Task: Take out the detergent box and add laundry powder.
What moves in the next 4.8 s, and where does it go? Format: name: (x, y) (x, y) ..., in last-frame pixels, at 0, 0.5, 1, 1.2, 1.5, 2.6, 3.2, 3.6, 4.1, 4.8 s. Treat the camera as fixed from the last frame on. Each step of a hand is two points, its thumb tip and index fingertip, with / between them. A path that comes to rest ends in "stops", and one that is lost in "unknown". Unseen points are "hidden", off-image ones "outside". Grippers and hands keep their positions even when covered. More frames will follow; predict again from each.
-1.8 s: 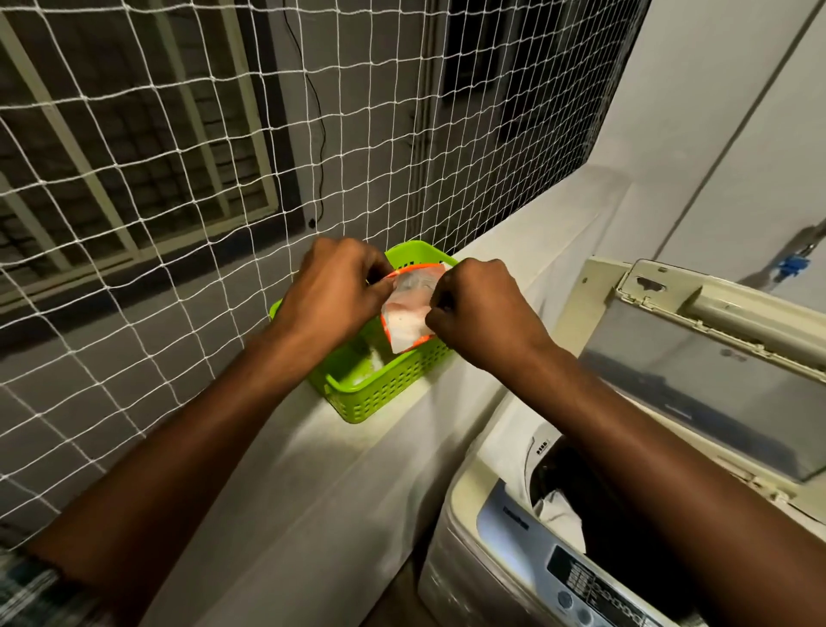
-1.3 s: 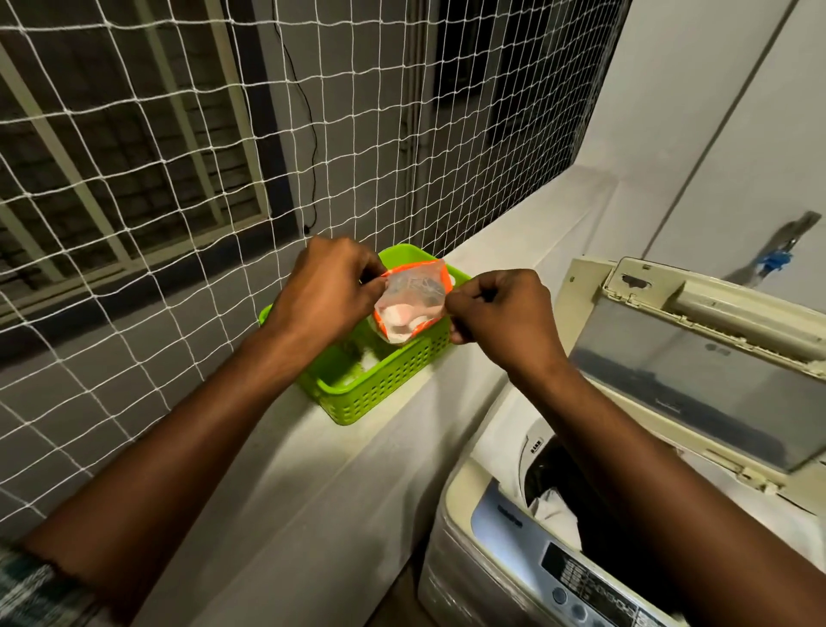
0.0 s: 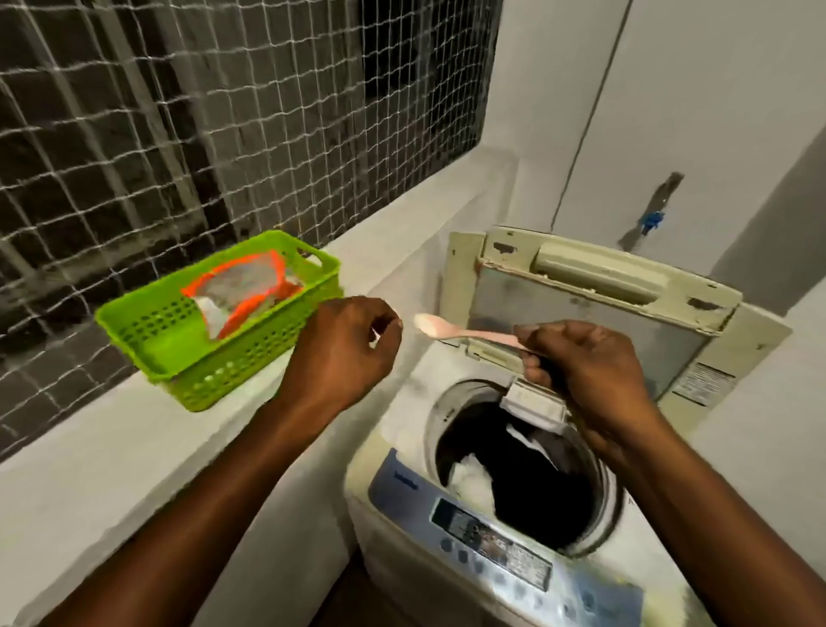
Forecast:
orange laundry powder pouch: (239, 293) (239, 293) (239, 293) (239, 293) (239, 293) (239, 293) (239, 293) (223, 303) (206, 304) (205, 312)
pink plastic spoon: (475, 335) (585, 411) (579, 406) (571, 403) (558, 400) (535, 333) (307, 267) (242, 282) hidden hidden
left hand: (395, 321)/(395, 331) (509, 403)/(506, 413) (517, 400)/(512, 405) (513, 403)/(510, 408) (511, 399)/(510, 405) (449, 327)/(452, 331) (212, 271)/(213, 255) (198, 300)/(209, 277) (173, 299)/(191, 284) (325, 317)/(333, 307)
right hand: (525, 336)/(519, 343) (620, 425)/(612, 425) (602, 419)/(596, 417) (583, 409)/(576, 413) (561, 411)/(563, 414) (566, 345)/(563, 338) (335, 255)/(316, 259) (244, 266)/(246, 283) (189, 324)/(205, 299) (448, 365)/(444, 372)

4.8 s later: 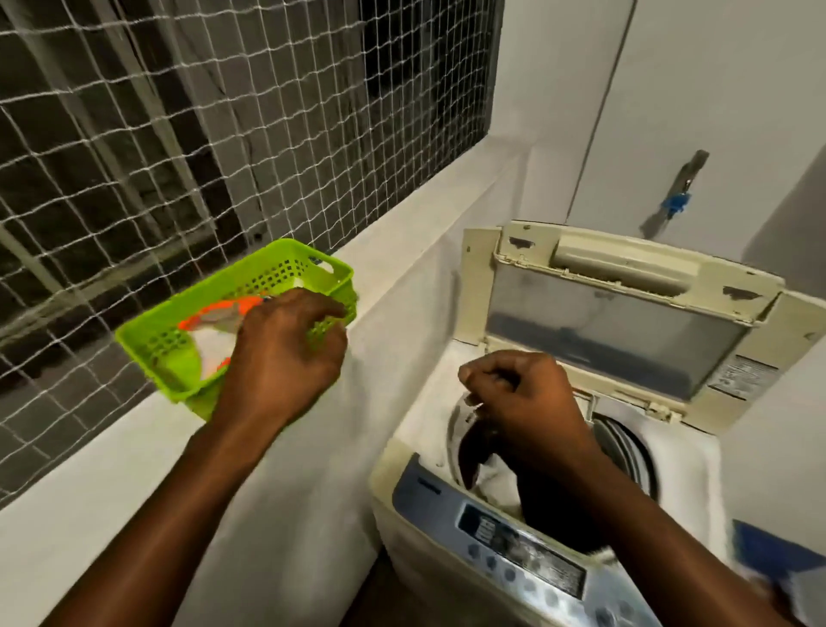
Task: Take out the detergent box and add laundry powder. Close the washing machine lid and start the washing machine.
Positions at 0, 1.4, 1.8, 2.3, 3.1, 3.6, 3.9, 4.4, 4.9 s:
white detergent drawer: (578, 406) (578, 406) (563, 396) (565, 388) stops
folding washing machine lid with window: (619, 317) (619, 317) (619, 317) (619, 317) (619, 317) (619, 317) (619, 317) (599, 305) (598, 316)
left hand: (338, 329)/(346, 317) (530, 409)/(525, 390) (534, 420)/(525, 394) (538, 409)/(537, 381) (551, 393)/(569, 387) (538, 399)/(537, 378) (549, 344)/(556, 314) (609, 260)/(610, 218) (604, 285)/(600, 251)
right hand: (468, 371)/(464, 379) (581, 421)/(583, 418) (579, 429)/(578, 420) (579, 418)/(575, 403) (574, 406)/(572, 396) (595, 411)/(599, 394) (629, 363)/(640, 340) (627, 263)/(662, 227) (629, 298)/(661, 261)

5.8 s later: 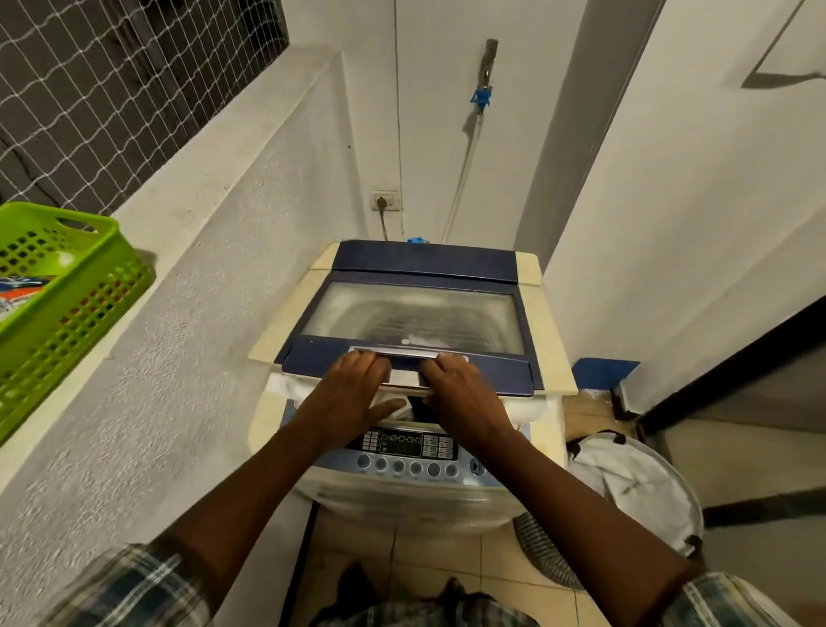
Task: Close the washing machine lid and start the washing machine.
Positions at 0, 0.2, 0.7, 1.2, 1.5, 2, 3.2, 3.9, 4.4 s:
folding washing machine lid with window: (416, 318) (414, 327) (413, 332) stops
left hand: (401, 394)/(385, 381) (393, 399)/(384, 400) (389, 408)/(385, 408) (389, 414)/(390, 410) (365, 437)/(374, 409) (360, 506)/(364, 462) (360, 509)/(361, 462) (368, 510)/(374, 462) (372, 504)/(378, 457)
right hand: (429, 400)/(427, 384) (424, 417)/(426, 406) (420, 417)/(420, 412) (434, 431)/(416, 403) (478, 440)/(463, 413) (508, 500)/(492, 457) (498, 519)/(481, 475) (485, 530)/(474, 481) (486, 526)/(475, 478)

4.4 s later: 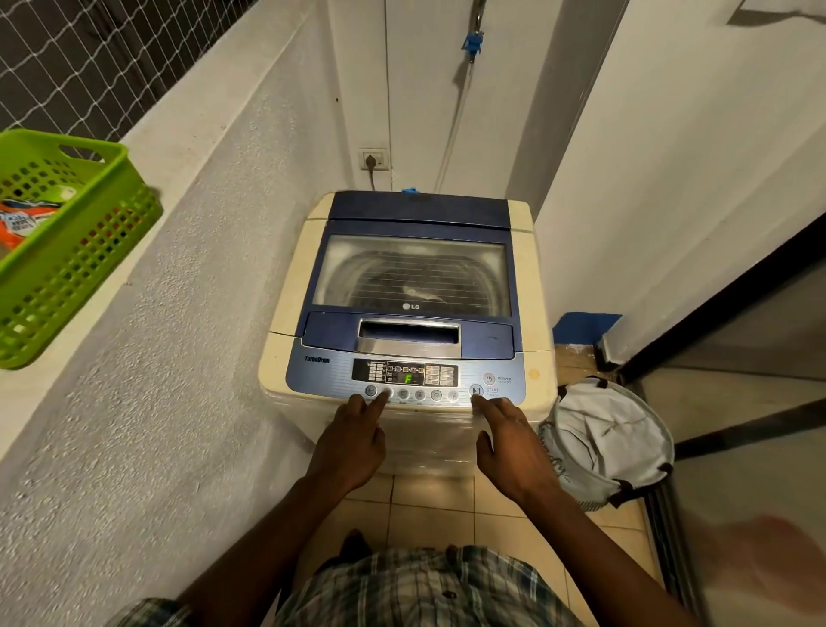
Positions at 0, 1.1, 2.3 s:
right hand: (486, 437)/(475, 398) (487, 436)/(476, 393) (473, 414)/(469, 390)

